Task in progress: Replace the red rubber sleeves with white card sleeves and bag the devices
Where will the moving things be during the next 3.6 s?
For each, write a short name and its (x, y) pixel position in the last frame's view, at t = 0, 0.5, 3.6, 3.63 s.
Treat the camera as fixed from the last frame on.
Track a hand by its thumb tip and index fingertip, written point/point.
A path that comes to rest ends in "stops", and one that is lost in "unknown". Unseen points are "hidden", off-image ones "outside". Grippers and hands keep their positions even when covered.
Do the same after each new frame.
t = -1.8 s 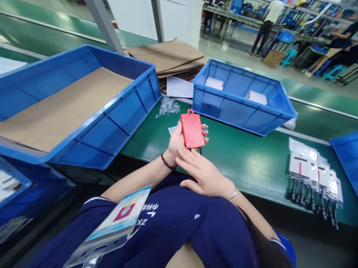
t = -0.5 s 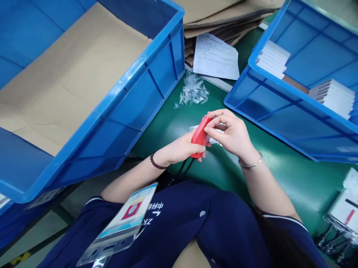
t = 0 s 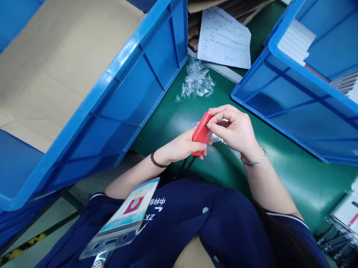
red device with black cables: (202, 134) (201, 130) (196, 116) (196, 115)
left hand: (210, 149)/(210, 138) (208, 143)/(211, 129) unknown
right hand: (209, 125)/(210, 127) (209, 123)/(209, 127) outside outside

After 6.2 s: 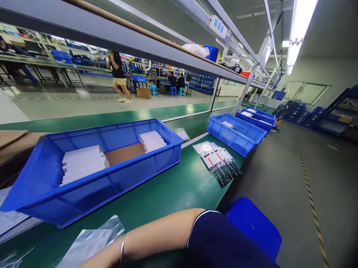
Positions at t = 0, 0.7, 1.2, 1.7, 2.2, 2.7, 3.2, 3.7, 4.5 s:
red device with black cables: hidden hidden (90, 205) (97, 204) (116, 209) (131, 200) outside outside outside
white slotted front cover: hidden hidden hidden outside outside (104, 259) hidden hidden (95, 251)

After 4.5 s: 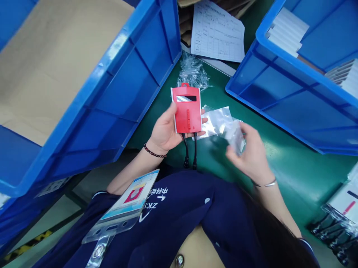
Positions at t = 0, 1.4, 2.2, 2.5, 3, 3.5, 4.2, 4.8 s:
red device with black cables: (187, 109) (223, 122) (222, 122) (222, 131) (206, 120) (210, 122) (211, 106) (206, 109)
white slotted front cover: (235, 137) (223, 122) (220, 126) (222, 132) (206, 121) (210, 123) (211, 106) (206, 109)
left hand: (180, 101)/(197, 104) (221, 131)/(220, 114) (214, 138)/(217, 120) (214, 141)/(217, 127) (203, 126)/(207, 119) (206, 127)/(208, 123) (194, 123)/(204, 119) (196, 129)/(197, 125)
right hand: (230, 145)/(238, 124) (237, 110)/(238, 100) (241, 118)/(236, 109) (235, 114)/(230, 110) (205, 129)/(218, 140) (215, 97)/(230, 116) (217, 127)/(217, 139) (203, 137)/(198, 132)

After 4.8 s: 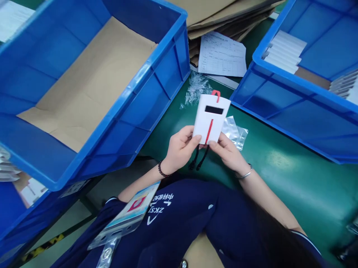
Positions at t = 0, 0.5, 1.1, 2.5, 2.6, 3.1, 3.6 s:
red device with black cables: (211, 119) (256, 123) (339, 177) (272, 117) (257, 116) stops
white slotted front cover: (211, 119) (256, 123) hidden (272, 117) (257, 116) stops
clear plastic bag: hidden (217, 133) (215, 135) (202, 155) (202, 162) (202, 161) (205, 159)
left hand: (202, 136)/(203, 133) (220, 132)/(222, 129) (224, 133)/(225, 124) (216, 161)/(219, 143) (223, 153)/(218, 151) (221, 152)/(215, 149) (221, 148)/(216, 154)
right hand: (208, 144)/(204, 140) (244, 154)/(240, 166) (301, 197)/(279, 201) (227, 144)/(228, 149) (224, 145)/(227, 152) (220, 148)/(221, 152) (221, 147)/(221, 153)

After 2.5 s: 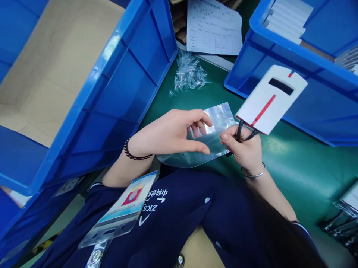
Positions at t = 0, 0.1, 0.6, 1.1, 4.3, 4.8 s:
red device with black cables: (272, 100) (255, 100) (250, 103) (252, 101) hidden (262, 101)
white slotted front cover: (272, 100) (255, 100) (250, 103) (252, 101) hidden (262, 101)
clear plastic bag: (193, 147) (194, 154) (195, 153) (198, 150) (214, 139) (208, 123)
left hand: (209, 153)/(212, 133) (217, 143)/(211, 142) (215, 143)/(208, 140) (214, 139)/(209, 145) (217, 152)/(210, 141) (195, 116)/(193, 118)
right hand: (220, 134)/(222, 139) (217, 135)/(221, 142) (213, 138)/(215, 142) (214, 137)/(215, 143) unknown

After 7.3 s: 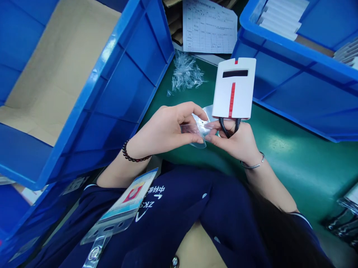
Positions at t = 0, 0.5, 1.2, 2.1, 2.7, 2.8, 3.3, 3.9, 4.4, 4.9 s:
red device with black cables: (234, 89) (249, 79) (253, 83) (261, 83) (250, 115) (241, 123) (225, 126) (221, 127) (221, 129) (218, 132)
white slotted front cover: (234, 89) (249, 79) (253, 83) (261, 83) (250, 115) (241, 124) (225, 127) (221, 128) (221, 129) (218, 133)
clear plastic bag: (198, 134) (194, 139) (195, 114) (196, 122) (173, 92) (178, 91) (179, 93) (185, 88) (186, 69) (191, 71)
left hand: (203, 138)/(205, 124) (188, 146)/(196, 121) (196, 109)/(196, 111) (209, 124)/(205, 129) (172, 79)/(173, 94) (176, 80)/(179, 93) (179, 81)/(183, 93) (201, 102)/(197, 91) (204, 100)/(204, 87) (208, 97)/(206, 89)
right hand: (206, 136)/(205, 128) (216, 124)/(217, 122) (207, 123)/(212, 114) (220, 114)/(219, 116) (229, 154)/(227, 164) (226, 159)/(222, 164) (216, 158)/(217, 157) (216, 160)/(220, 164) stops

